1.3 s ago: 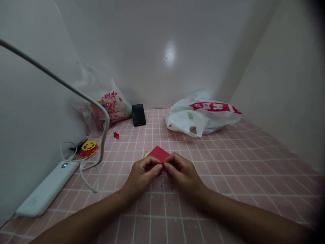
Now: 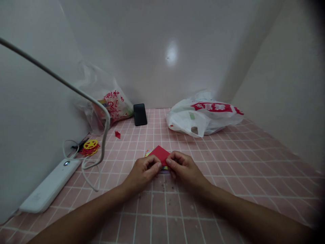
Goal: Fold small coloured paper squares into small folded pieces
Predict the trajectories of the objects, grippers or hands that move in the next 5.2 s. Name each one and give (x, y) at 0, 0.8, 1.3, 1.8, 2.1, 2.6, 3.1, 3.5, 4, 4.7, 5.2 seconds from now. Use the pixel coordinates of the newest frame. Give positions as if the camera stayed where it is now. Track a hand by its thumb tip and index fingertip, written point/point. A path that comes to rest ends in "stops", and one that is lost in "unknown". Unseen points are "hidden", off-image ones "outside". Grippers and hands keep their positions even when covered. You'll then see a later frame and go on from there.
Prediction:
small red folded paper piece: (164, 163) (164, 165) (164, 165) (163, 166) (163, 164) (163, 167) (164, 165) (163, 167) (160, 169) (162, 164) (163, 163)
left hand: (162, 163)/(160, 171) (163, 166)/(163, 164) (164, 166)/(163, 165) (162, 164)/(160, 165) (164, 164)/(161, 161) (160, 162)/(159, 165) (161, 160)/(161, 162) (162, 164)/(162, 166) (160, 160)/(159, 170) (164, 163)/(160, 168) (165, 166)/(161, 170)
right hand: (165, 158)/(169, 165) (165, 163)/(167, 168) (164, 164)/(167, 169) (163, 163)/(168, 168) (162, 164)/(166, 169) (166, 159)/(165, 171) (165, 161)/(168, 169) (164, 165)/(165, 171) (161, 168)/(168, 174) (162, 163)/(167, 170) (163, 164)/(167, 169)

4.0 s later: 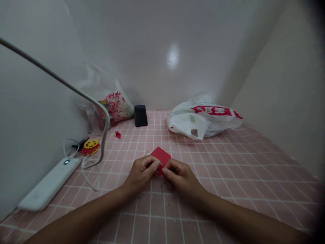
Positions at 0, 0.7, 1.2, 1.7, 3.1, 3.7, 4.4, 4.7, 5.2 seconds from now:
small red folded paper piece: (160, 170) (162, 165) (162, 164) (165, 171) (166, 169) (164, 170) (162, 164) stops
left hand: (160, 161)/(159, 171) (163, 164)/(159, 169) (165, 167)/(160, 171) (165, 173)/(161, 176) (169, 171)/(163, 176) (164, 164)/(161, 176) stops
right hand: (161, 169)/(167, 175) (162, 164)/(167, 171) (162, 165)/(167, 170) (162, 165)/(167, 170) (165, 160)/(170, 171) (165, 161)/(169, 174) (165, 162)/(165, 167) stops

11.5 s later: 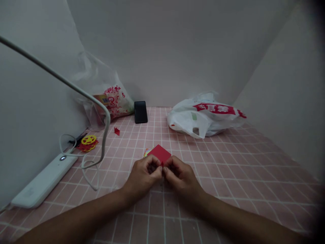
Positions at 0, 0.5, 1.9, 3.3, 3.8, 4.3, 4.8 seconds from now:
small red folded paper piece: (162, 166) (163, 164) (163, 164) (162, 165) (164, 157) (164, 157) (162, 161)
left hand: (161, 168)/(159, 170) (162, 165)/(160, 168) (162, 164)/(160, 174) (161, 162)/(159, 171) (162, 160)/(158, 157) (159, 155)/(161, 159) (159, 157)/(160, 160)
right hand: (163, 169)/(165, 173) (162, 164)/(165, 168) (163, 166)/(167, 175) (163, 169)/(166, 178) (166, 161)/(164, 166) (168, 161)/(164, 163) (168, 162)/(163, 163)

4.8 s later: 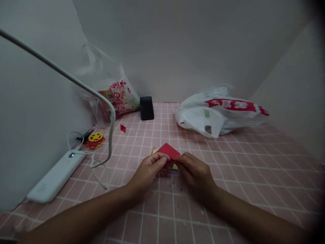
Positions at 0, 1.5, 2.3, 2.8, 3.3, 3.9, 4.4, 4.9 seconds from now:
left hand: (169, 157)/(169, 160) (174, 166)/(170, 164) (172, 162)/(167, 165) (168, 164)/(167, 166) (167, 165)/(167, 167) (167, 166)/(167, 168) (172, 171)/(169, 171) (170, 162)/(165, 162)
right hand: (178, 162)/(172, 163) (178, 165)/(172, 168) (175, 167)/(170, 167) (173, 168)/(174, 168) (173, 168)/(171, 168) (174, 167)/(173, 171) (179, 157)/(180, 162) (176, 162)/(173, 163)

